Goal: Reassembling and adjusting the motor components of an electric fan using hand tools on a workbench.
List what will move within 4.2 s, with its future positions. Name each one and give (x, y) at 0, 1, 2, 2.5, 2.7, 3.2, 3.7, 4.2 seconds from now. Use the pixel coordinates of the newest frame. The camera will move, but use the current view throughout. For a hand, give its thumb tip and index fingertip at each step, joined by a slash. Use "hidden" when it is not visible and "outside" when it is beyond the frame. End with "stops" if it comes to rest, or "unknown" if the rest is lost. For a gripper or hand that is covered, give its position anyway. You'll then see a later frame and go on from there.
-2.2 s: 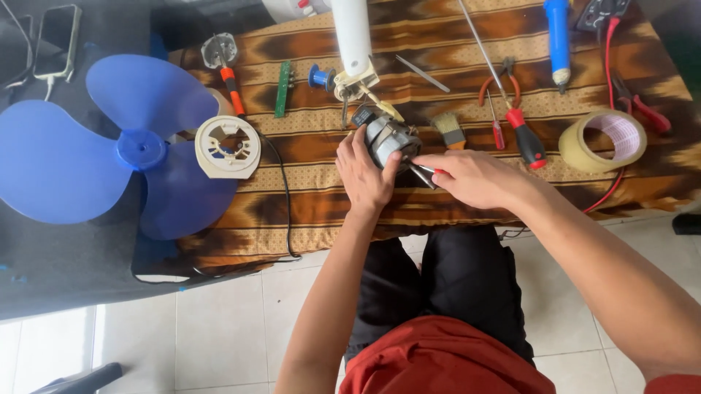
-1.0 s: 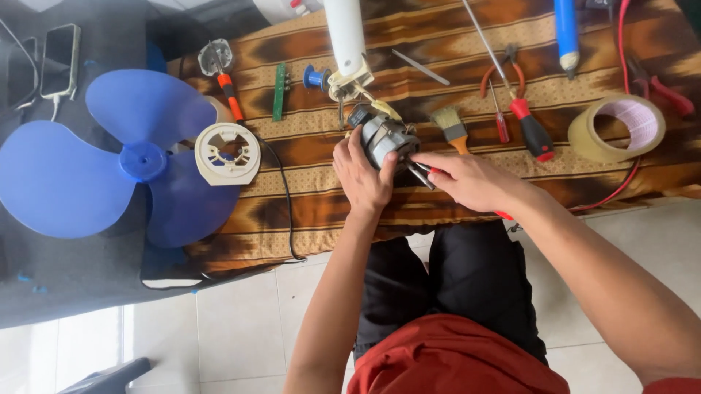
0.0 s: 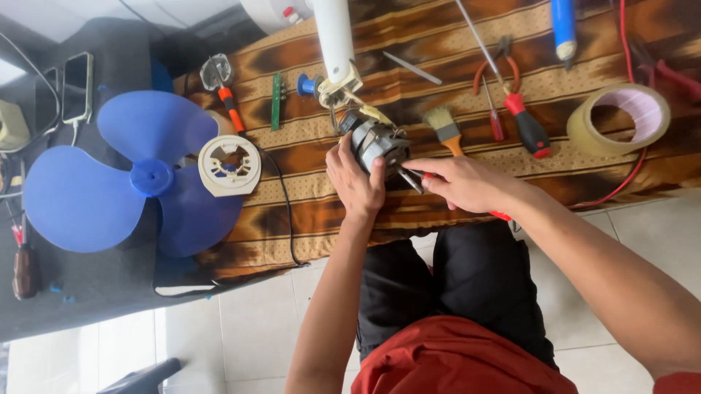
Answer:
red utility knife: (440, 182) (491, 185) (493, 106) (493, 106) (493, 106) (493, 106) (499, 106) (490, 123)
wooden-handled paintbrush: (447, 131) (447, 131) (433, 182) (428, 105) stops
left hand: (383, 160)/(350, 132) (390, 158)/(350, 131) (391, 160)/(350, 134) (389, 168)/(345, 143) (383, 184)/(352, 173) (422, 166)/(428, 177) (401, 171)/(418, 171) (406, 180)/(415, 182)
right hand: (430, 179)/(408, 165) (461, 150)/(457, 123) (451, 185)/(440, 175) (476, 157)/(477, 134) (477, 156)/(474, 131) (477, 160)/(476, 139) (485, 158)/(483, 142) (484, 160)/(492, 130)

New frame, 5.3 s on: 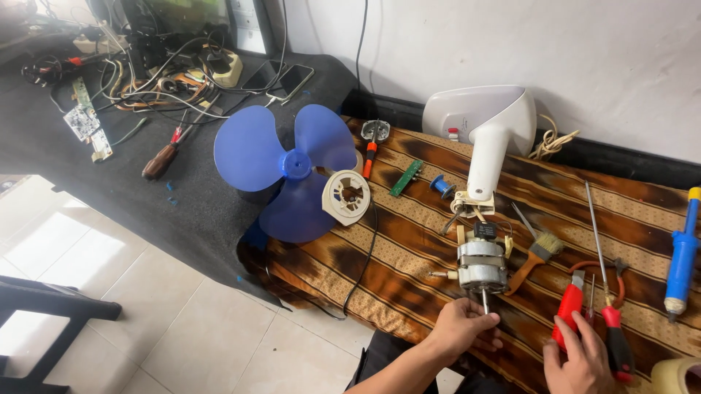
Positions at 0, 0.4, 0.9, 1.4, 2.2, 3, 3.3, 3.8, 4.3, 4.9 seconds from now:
silver fan motor: (482, 265) (482, 264) (482, 264) (482, 264) (482, 264) (482, 264) (482, 265) (471, 265) stops
red utility knife: (570, 310) (572, 310) (567, 306) (567, 309) (559, 309) (562, 313) (588, 328) (595, 328) (599, 330) (593, 329)
left hand: (499, 316)/(486, 318) (475, 309)/(479, 315) (230, 210)/(204, 196) (338, 241)/(311, 218) (440, 280)/(435, 270) (462, 302)/(461, 304) (477, 299)/(485, 295) (476, 288)/(477, 295) (465, 296)/(459, 293) (458, 295)/(449, 242)
right hand: (556, 343)/(557, 320) (557, 343)/(560, 322) (554, 342)/(555, 319) (549, 336)/(555, 319) (565, 341)/(574, 315) (567, 334)/(578, 312) (601, 352)/(609, 323) (592, 343)/(616, 325) (593, 345)/(609, 321) (591, 342)/(603, 322)

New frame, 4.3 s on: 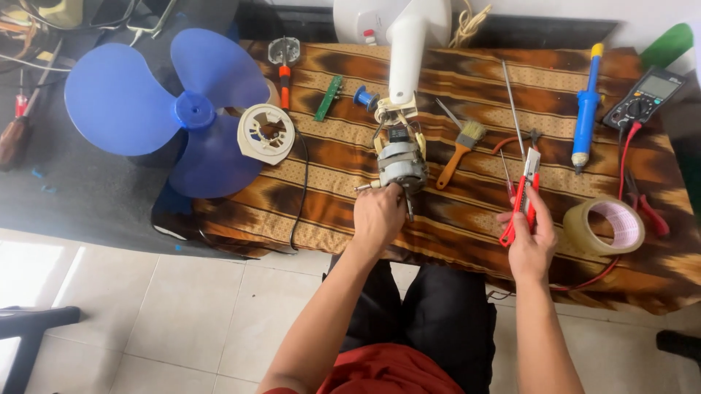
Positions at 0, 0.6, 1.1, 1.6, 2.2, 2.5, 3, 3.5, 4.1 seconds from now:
silver fan motor: (401, 165) (405, 168) (410, 159) stops
red utility knife: (524, 199) (519, 200) (521, 200) (512, 216) (471, 197) (449, 187) stops
left hand: (404, 202)/(398, 200) (397, 203)/(380, 153) (400, 175)/(398, 134) (418, 180)/(407, 148) (422, 186)/(407, 146) stops
right hand: (519, 214)/(530, 189) (517, 211)/(526, 191) (532, 210)/(531, 189) (509, 215)/(522, 185) (448, 199)/(429, 180) stops

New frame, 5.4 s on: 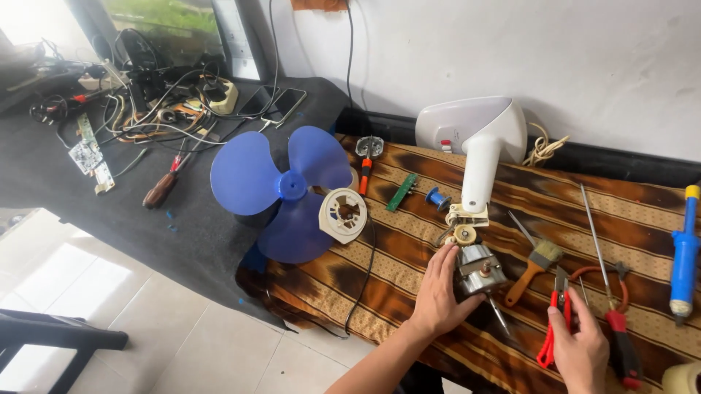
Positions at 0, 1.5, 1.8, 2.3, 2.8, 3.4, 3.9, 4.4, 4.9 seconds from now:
red utility knife: (556, 321) (550, 317) (550, 317) (550, 315) (539, 309) (552, 316) stops
left hand: (482, 296)/(457, 247) (478, 294)/(451, 249) (475, 291)/(450, 249) (464, 277)/(452, 249) (465, 276)/(451, 247) (464, 276)/(447, 248) (466, 278)/(449, 251) (463, 280)/(446, 251) (460, 274)/(444, 248)
right hand: (553, 310)/(567, 290) (549, 307)/(563, 291) (549, 307)/(564, 289) (556, 307)/(561, 286) (522, 303)/(542, 276) (578, 322)/(581, 287) unknown

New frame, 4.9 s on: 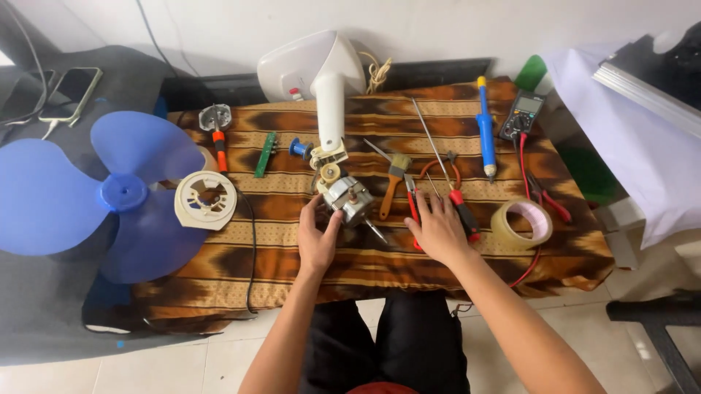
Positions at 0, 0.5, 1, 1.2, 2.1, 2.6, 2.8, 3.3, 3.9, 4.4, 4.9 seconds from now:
red utility knife: (414, 208) (414, 208) (414, 208) (414, 208) (390, 226) (390, 218) (389, 219) (387, 230) stops
left hand: (340, 213)/(320, 194) (280, 210)/(256, 192) (298, 217)/(277, 194) (354, 225)/(323, 189) (364, 220)/(344, 188) (366, 221)/(345, 189) (365, 222)/(344, 190) (360, 223)/(339, 193) stops
right hand: (408, 222)/(418, 193) (521, 157)/(539, 144) (559, 166)/(590, 151) (451, 189)/(447, 175) (392, 225)/(371, 216) (392, 228)/(369, 217) (391, 228)/(369, 217) (390, 230)/(369, 218) (389, 227)/(370, 217) (387, 228)/(367, 216) (386, 234)/(367, 221)

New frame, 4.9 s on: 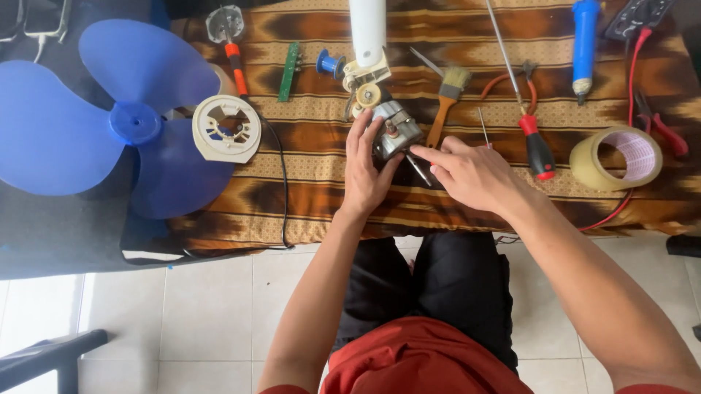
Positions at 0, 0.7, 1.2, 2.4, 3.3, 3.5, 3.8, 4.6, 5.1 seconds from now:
silver fan motor: (395, 129) (396, 127) (395, 128) (396, 127) (394, 130) (392, 131) (395, 129) (393, 130) (379, 129)
red utility knife: (435, 166) (435, 163) (434, 163) (436, 162) (433, 167) (434, 167) (434, 167) (435, 167) (466, 192)
left hand: (403, 156)/(379, 118) (403, 154)/(380, 115) (405, 155)/(381, 116) (404, 153)/(382, 114) (404, 154)/(380, 117) (403, 153)/(380, 117) (404, 152)/(380, 115) (403, 155)/(380, 116) (389, 162)/(358, 124)
right hand: (436, 170)/(412, 152) (437, 165)/(411, 149) (438, 165)/(412, 149) (438, 164)/(414, 147) (437, 166)/(412, 150) (438, 167)/(412, 150) (436, 168)/(410, 149) (436, 167)/(416, 150) (447, 182)/(427, 159)

